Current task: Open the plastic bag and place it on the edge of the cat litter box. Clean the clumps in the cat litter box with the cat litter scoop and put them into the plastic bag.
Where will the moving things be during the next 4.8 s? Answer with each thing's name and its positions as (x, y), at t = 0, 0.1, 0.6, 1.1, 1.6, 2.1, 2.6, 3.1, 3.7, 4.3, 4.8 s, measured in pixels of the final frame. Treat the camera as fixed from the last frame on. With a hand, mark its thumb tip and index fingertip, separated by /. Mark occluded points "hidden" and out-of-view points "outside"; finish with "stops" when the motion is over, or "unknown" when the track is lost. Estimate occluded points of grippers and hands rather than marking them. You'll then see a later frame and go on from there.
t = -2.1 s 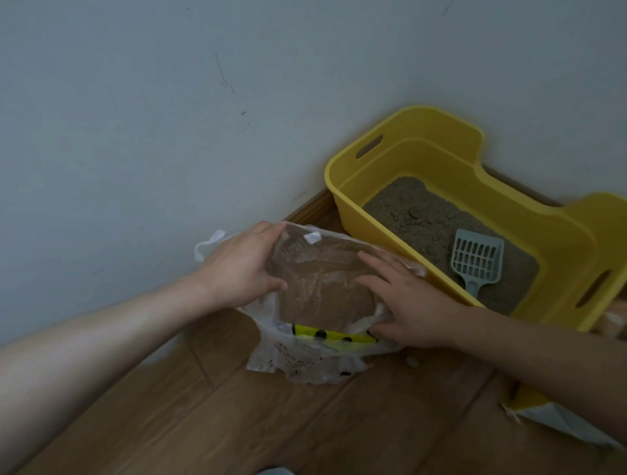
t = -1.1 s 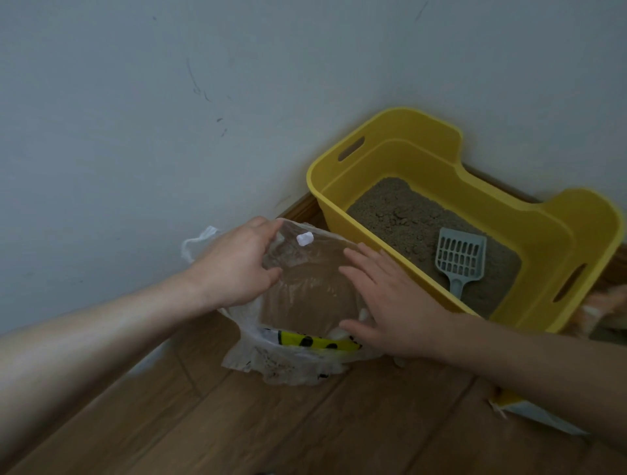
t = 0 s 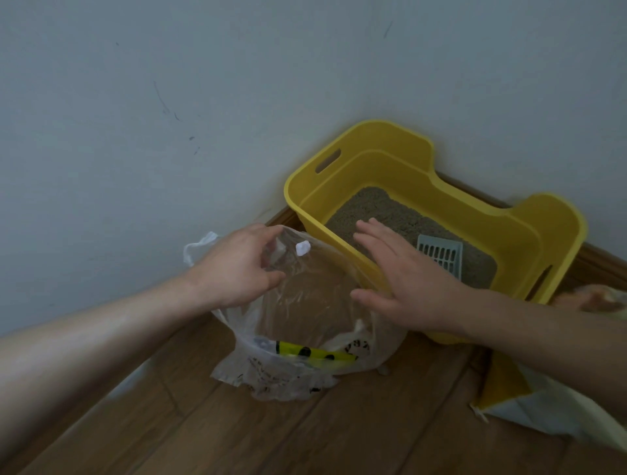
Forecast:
translucent plastic bag with yellow print: (299, 313) (300, 312) (311, 311) (318, 310) (315, 306) (314, 312) (319, 316) (318, 310) (314, 313) (321, 309) (321, 298)
light blue slotted litter scoop: (441, 257) (441, 257) (441, 257) (438, 262) (435, 246) (417, 250) (438, 279) (435, 287) (436, 287) (402, 269) (351, 232)
left hand: (288, 268)/(287, 217) (291, 268)/(289, 217) (301, 262)/(302, 215) (308, 264)/(311, 216) (308, 259)/(309, 212) (305, 266)/(305, 215) (311, 271)/(309, 219) (317, 260)/(317, 215) (312, 249)/(322, 225) (315, 244)/(327, 230) (308, 241)/(326, 223)
right hand: (349, 290)/(351, 228) (365, 274)/(369, 219) (413, 278)/(421, 265) (419, 298)/(424, 301) (440, 280)/(433, 283) (464, 276)/(458, 274) (485, 287)/(484, 283) (478, 297)/(490, 302) (481, 293)/(486, 297) (434, 287)/(434, 292) (379, 247)/(377, 252)

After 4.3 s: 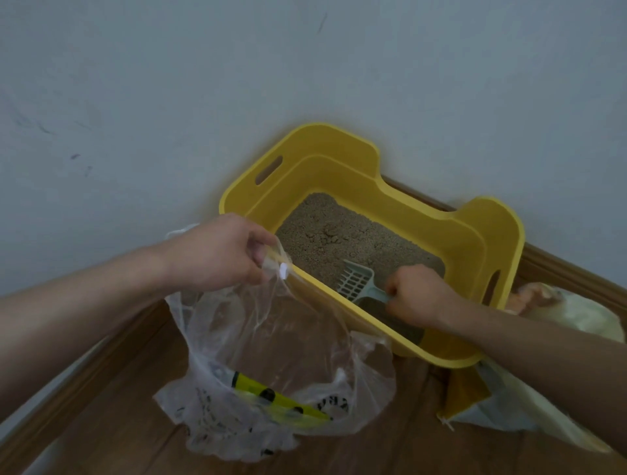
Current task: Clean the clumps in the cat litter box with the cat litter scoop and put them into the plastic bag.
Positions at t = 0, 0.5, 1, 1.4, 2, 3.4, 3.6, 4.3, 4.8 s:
translucent plastic bag with yellow print: (276, 353) (275, 339) (271, 337) (268, 340) (269, 347) (248, 357) (244, 360) (262, 350) (262, 340)
light blue slotted litter scoop: (359, 284) (302, 246) (297, 240) (322, 243) (352, 243) (300, 342) (297, 332) (330, 293) (393, 270)
left hand: (263, 275)/(275, 256) (254, 272)/(274, 246) (246, 269)/(271, 236) (245, 274)/(269, 241) (246, 281)/(259, 249) (229, 287)/(245, 246) (227, 287)/(244, 244) (236, 286)/(249, 252) (255, 275)/(269, 238)
right hand: (394, 301)/(393, 308) (333, 262)/(331, 267) (335, 263)/(336, 267) (375, 262)/(373, 266) (420, 264)/(412, 268) (369, 306)/(350, 314) (371, 304)/(350, 308) (403, 312)/(398, 312) (452, 292)/(445, 280)

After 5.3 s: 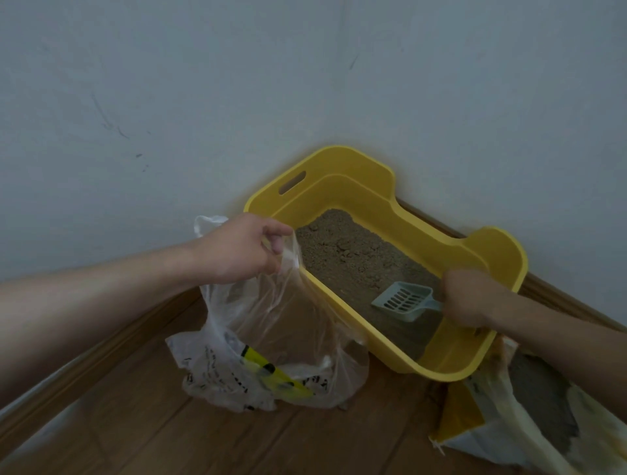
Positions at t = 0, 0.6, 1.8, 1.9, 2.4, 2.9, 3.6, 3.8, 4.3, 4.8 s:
translucent plastic bag with yellow print: (272, 325) (272, 317) (268, 317) (267, 318) (267, 324) (273, 334) (264, 345) (261, 351) (266, 347) (260, 346)
light blue slotted litter scoop: (408, 302) (354, 261) (318, 243) (318, 243) (320, 241) (347, 248) (320, 299) (302, 319) (287, 327) (284, 318)
left hand: (281, 268)/(291, 243) (276, 261)/(290, 235) (267, 256)/(281, 224) (267, 257)/(281, 224) (261, 262)/(275, 225) (260, 273)/(274, 237) (253, 280)/(266, 239) (249, 279)/(265, 240) (239, 279)/(262, 239) (241, 280)/(259, 235)
right hand: (441, 302)/(448, 307) (389, 269)/(383, 270) (354, 263)/(346, 259) (355, 265)/(346, 259) (358, 272)/(352, 258) (393, 280)/(384, 265) (393, 314)/(373, 297) (373, 327)/(354, 312) (355, 321)/(340, 317) (354, 311)/(338, 319)

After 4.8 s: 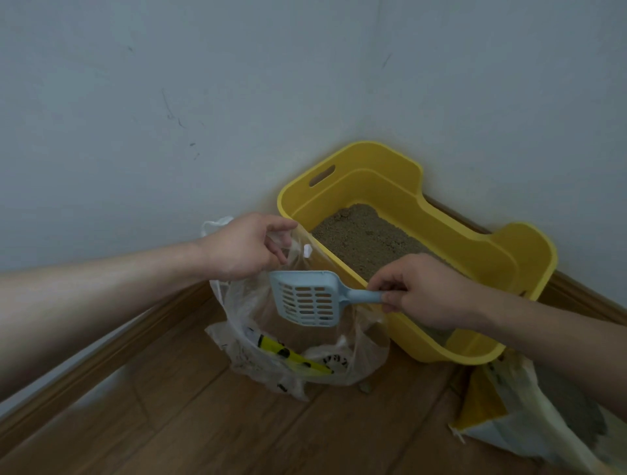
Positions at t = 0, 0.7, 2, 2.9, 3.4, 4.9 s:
translucent plastic bag with yellow print: (292, 323) (292, 316) (304, 304) (303, 300) (305, 296) (290, 306)
light blue slotted litter scoop: (315, 298) (323, 283) (445, 281) (365, 229) (356, 225) (350, 252)
left hand: (277, 261)/(293, 222) (277, 245)/(291, 224) (311, 246)/(322, 225) (316, 246)/(326, 214) (318, 248)/(326, 216) (280, 248)/(295, 225)
right hand: (382, 294)/(367, 301) (388, 292)/(379, 291) (482, 280)/(489, 285) (397, 237)/(391, 238) (387, 241)/(380, 231) (408, 280)/(396, 262)

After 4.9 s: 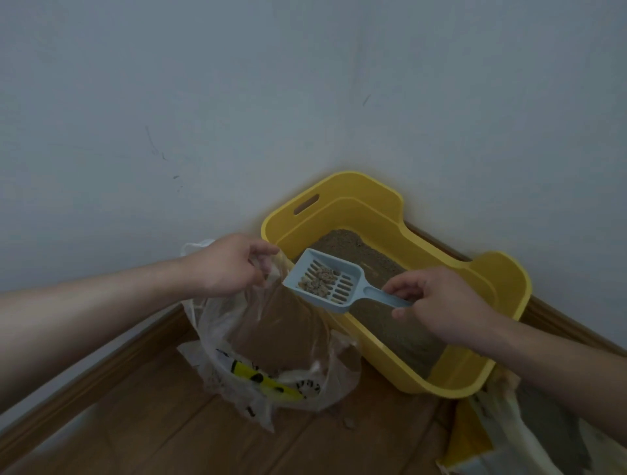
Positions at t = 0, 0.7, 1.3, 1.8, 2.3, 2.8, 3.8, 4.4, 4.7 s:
translucent plastic bag with yellow print: (271, 338) (258, 354) (259, 347) (245, 348) (243, 344) (249, 344) (267, 331) (274, 321) (276, 320)
light blue slotted litter scoop: (332, 283) (286, 336) (276, 335) (276, 325) (276, 324) (296, 329) (358, 245) (347, 242) (344, 250)
left hand: (262, 278)/(278, 255) (248, 274)/(270, 250) (245, 275)/(265, 247) (240, 275)/(261, 249) (241, 277)/(262, 248) (243, 275)/(263, 249) (258, 271)/(275, 246) (277, 276)/(295, 249) (276, 274)/(294, 249)
right hand: (390, 311)/(377, 294) (355, 343)/(337, 329) (345, 336)/(329, 327) (341, 324)/(326, 329) (345, 326)/(327, 331) (366, 332)/(353, 323) (377, 280)/(377, 275) (345, 267)/(354, 265) (329, 277)/(343, 265)

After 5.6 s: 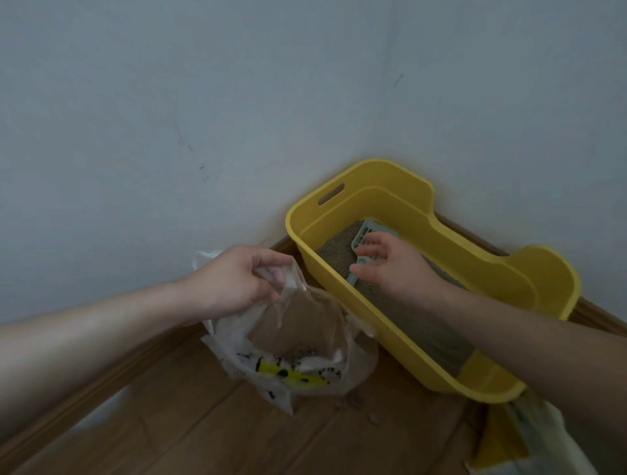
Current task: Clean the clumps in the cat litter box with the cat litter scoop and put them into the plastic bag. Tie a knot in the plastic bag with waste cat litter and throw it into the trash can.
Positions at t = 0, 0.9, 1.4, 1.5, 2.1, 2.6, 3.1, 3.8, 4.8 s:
translucent plastic bag with yellow print: (292, 335) (257, 362) (249, 373) (250, 371) (247, 359) (285, 350) (319, 335) (307, 377) (323, 320)
left hand: (267, 295)/(292, 265) (191, 330)/(221, 293) (164, 319)/(210, 285) (162, 322)/(212, 282) (164, 319)/(203, 255) (268, 290)/(269, 258) (353, 298)/(335, 275) (355, 249)/(337, 263) (337, 227)/(327, 228)
right hand: (347, 265)/(362, 233) (290, 294)/(292, 304) (288, 319)/(297, 316) (313, 317)/(313, 323) (341, 292)/(330, 300) (337, 282)/(319, 266) (351, 247)/(341, 240) (313, 331)/(317, 248) (340, 247)/(344, 256)

